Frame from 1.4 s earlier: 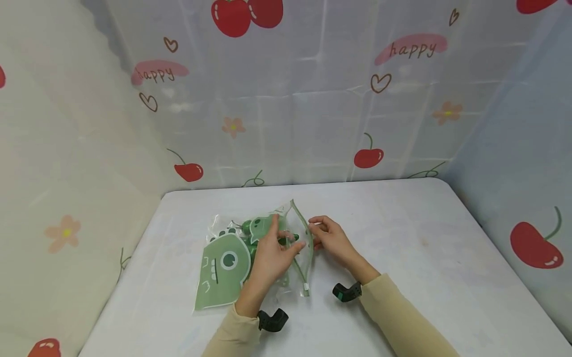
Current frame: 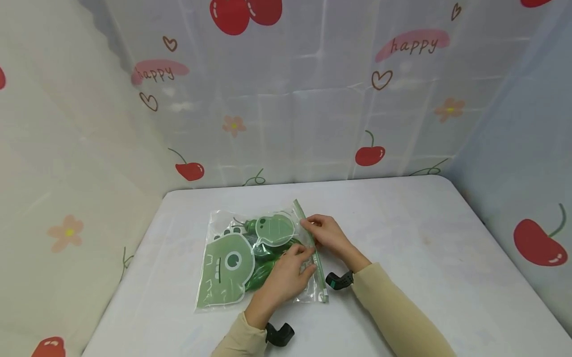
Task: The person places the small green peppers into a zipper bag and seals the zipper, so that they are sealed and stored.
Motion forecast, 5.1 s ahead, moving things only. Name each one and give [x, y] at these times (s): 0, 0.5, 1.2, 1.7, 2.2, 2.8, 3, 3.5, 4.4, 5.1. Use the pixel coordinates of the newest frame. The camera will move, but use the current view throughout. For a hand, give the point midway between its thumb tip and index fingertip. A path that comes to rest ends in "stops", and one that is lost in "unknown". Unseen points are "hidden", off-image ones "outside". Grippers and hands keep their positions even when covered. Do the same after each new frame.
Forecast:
left hand: [318, 256] [317, 262] [312, 258] [321, 291] [331, 305] [328, 289] stops
right hand: [304, 223] [310, 227] [311, 258] [311, 256] [310, 252] [309, 252] [311, 255] [316, 266] [322, 282] [323, 278]

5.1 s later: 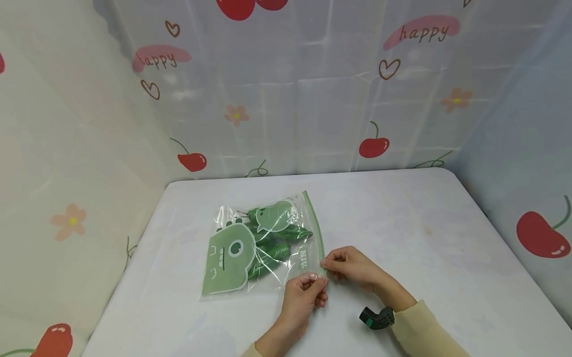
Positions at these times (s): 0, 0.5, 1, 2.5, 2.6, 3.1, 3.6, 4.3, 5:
right hand: [327, 269] [328, 265] [327, 262] [323, 245] [323, 244] [323, 240] [321, 234] [319, 226] [317, 219]

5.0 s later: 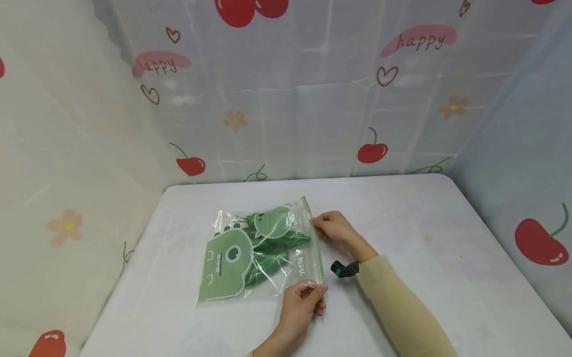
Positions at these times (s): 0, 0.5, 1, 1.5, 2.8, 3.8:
right hand: [315, 224] [314, 219] [313, 217] [313, 212] [313, 206] [311, 206]

